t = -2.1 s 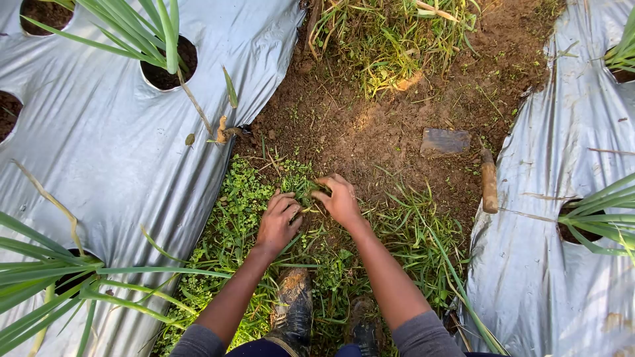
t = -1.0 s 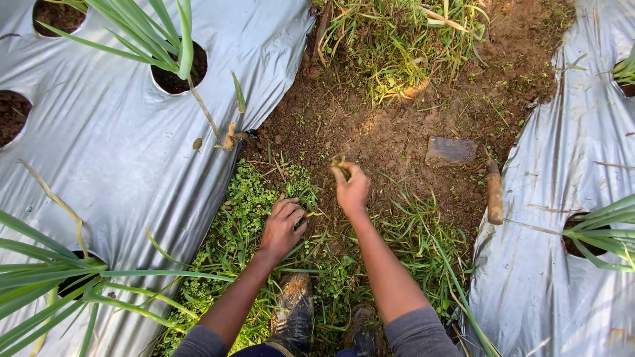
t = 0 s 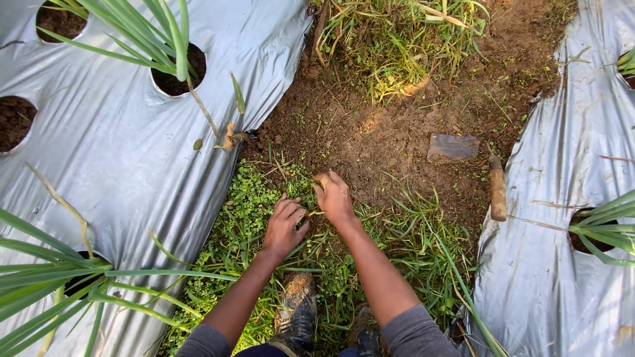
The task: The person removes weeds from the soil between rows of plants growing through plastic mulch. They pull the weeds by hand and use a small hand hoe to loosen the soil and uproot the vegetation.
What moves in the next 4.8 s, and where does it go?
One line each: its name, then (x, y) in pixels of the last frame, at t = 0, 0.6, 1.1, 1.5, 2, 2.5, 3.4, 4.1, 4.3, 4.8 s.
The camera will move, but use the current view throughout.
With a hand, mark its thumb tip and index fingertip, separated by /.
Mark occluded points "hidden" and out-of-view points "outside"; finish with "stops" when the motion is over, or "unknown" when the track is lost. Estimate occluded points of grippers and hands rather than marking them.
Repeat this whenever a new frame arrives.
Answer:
handful of small green weeds: (319, 183) (323, 194) (331, 191) (312, 189) (313, 182) (344, 184) (310, 185) (315, 175) (312, 173) (309, 168)
right hand: (313, 190)/(313, 184) (321, 200)/(315, 186) (326, 194)/(324, 185) (312, 202)/(315, 191) (306, 184)/(312, 167) (340, 187)/(341, 178) (301, 187)/(302, 175) (314, 177)/(312, 170) (307, 173)/(309, 167) (302, 170)/(303, 163)

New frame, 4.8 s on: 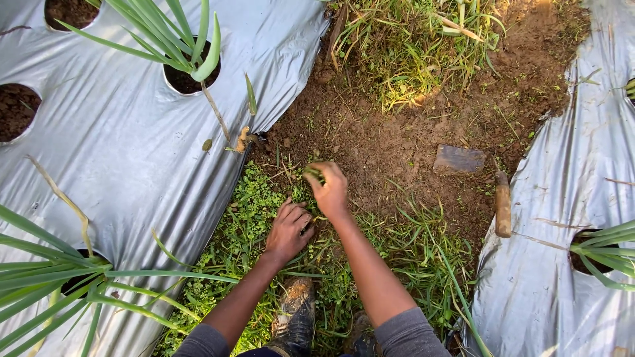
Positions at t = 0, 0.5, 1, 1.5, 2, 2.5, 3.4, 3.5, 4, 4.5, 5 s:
handful of small green weeds: (315, 173) (315, 162) (375, 140) (433, 56) hidden hidden hidden hidden hidden hidden hidden
tuft of weeds with dry stems: hidden hidden hidden hidden hidden hidden (319, 171) (311, 178) (326, 177) (306, 188) (315, 193)
right hand: (307, 174)/(308, 167) (307, 164)/(314, 156) (370, 139)/(371, 136) (447, 51)/(441, 48) (422, 97)/(424, 88) (288, 182)/(294, 165) (318, 175)/(317, 172) (301, 184)/(308, 176) (318, 176)/(317, 173) (298, 193)/(302, 184) (302, 199)/(311, 193)

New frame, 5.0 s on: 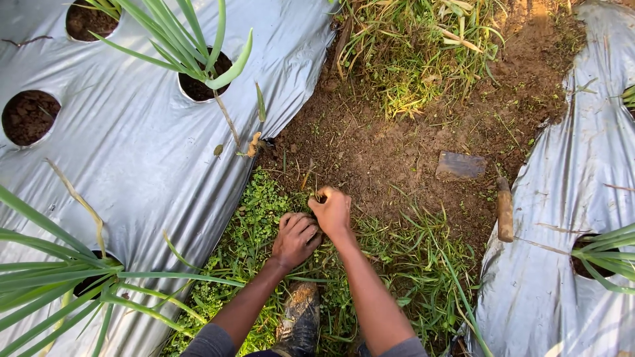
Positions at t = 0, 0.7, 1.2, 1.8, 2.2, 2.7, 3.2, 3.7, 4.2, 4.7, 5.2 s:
tuft of weeds with dry stems: (319, 197) (337, 197) (316, 185) (306, 189) (368, 183) hidden hidden hidden hidden hidden hidden
handful of leafy green weeds: hidden hidden hidden hidden hidden hidden hidden (323, 197) (314, 194) (296, 190) (287, 198)
right hand: (307, 204)/(315, 198) (336, 201)/(338, 198) (298, 200)/(311, 186) (299, 196)/(305, 185) (361, 196)/(370, 184) (341, 167)/(343, 165) (325, 201)/(324, 199) (309, 205)/(318, 194) (303, 199)/(310, 193) (286, 187)/(286, 183) (279, 204)/(276, 199)

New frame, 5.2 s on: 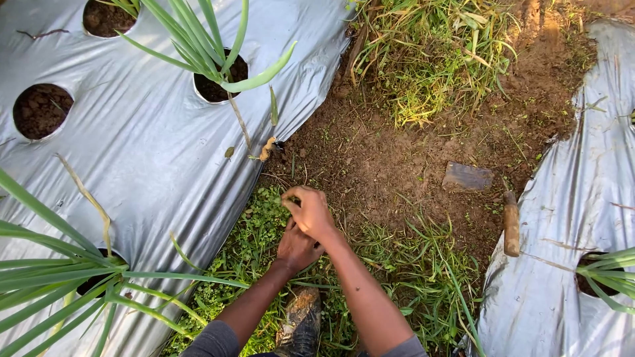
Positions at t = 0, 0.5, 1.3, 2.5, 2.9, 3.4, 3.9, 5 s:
handful of leafy green weeds: (294, 201) (280, 204) (303, 200) (313, 193) (301, 202) (278, 190) (323, 187) (291, 200)
right hand: (285, 207)/(282, 202) (275, 208)/(275, 204) (295, 200)/(298, 193) (304, 202)/(305, 191) (291, 212)/(294, 196) (273, 198)/(272, 183) (316, 191)/(319, 183) (290, 205)/(287, 192)

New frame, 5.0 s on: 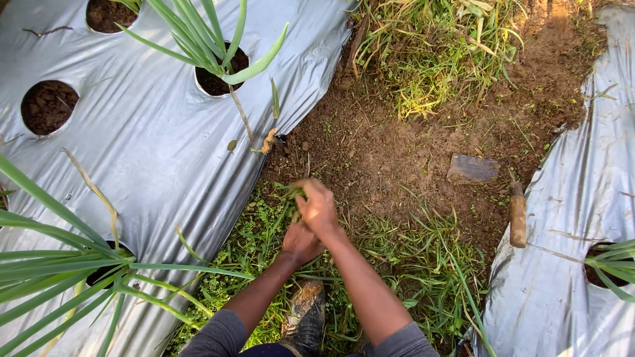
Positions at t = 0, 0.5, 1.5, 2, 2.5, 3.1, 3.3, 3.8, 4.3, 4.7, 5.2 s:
handful of leafy green weeds: (295, 194) (314, 192) (291, 198) (274, 192) (322, 179) (321, 192) (348, 186) (342, 203) (340, 200) (338, 193) (351, 196)
right hand: (293, 199)/(291, 185) (313, 198)/(311, 184) (288, 205)/(283, 187) (277, 201)/(271, 191) (318, 183)/(319, 170) (317, 200)/(318, 186) (340, 183)/(346, 177) (332, 213)/(340, 200) (342, 211)/(341, 204) (343, 199)/(342, 196) (354, 210)/(356, 207)

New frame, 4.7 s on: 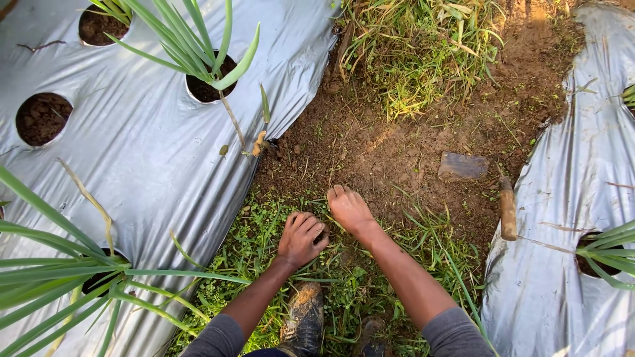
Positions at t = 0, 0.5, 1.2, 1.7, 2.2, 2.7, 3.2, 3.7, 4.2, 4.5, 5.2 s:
small hand hoe with wooden handle: (505, 183) (505, 183) (505, 183) (505, 183) (520, 196) (509, 209) (442, 200) (420, 195) (379, 192) stops
left hand: (326, 234)/(322, 228) (327, 233)/(322, 229) (327, 236)/(320, 229) (326, 235)/(320, 213) (326, 229)/(331, 217) (378, 228)/(388, 212) (405, 160)/(397, 147) (375, 150)/(366, 141) (364, 154)/(351, 150) (343, 157)/(336, 151) (415, 194)/(408, 192)
right hand: (336, 203)/(335, 199) (347, 212)/(349, 210) (508, 29)/(492, 35) (500, 202)/(519, 202) (481, 213)/(481, 217) (482, 209)/(472, 210) (436, 215)/(434, 216) (421, 192)/(415, 201) (466, 194)/(458, 207) (437, 215)/(444, 232) (435, 224)/(431, 233)

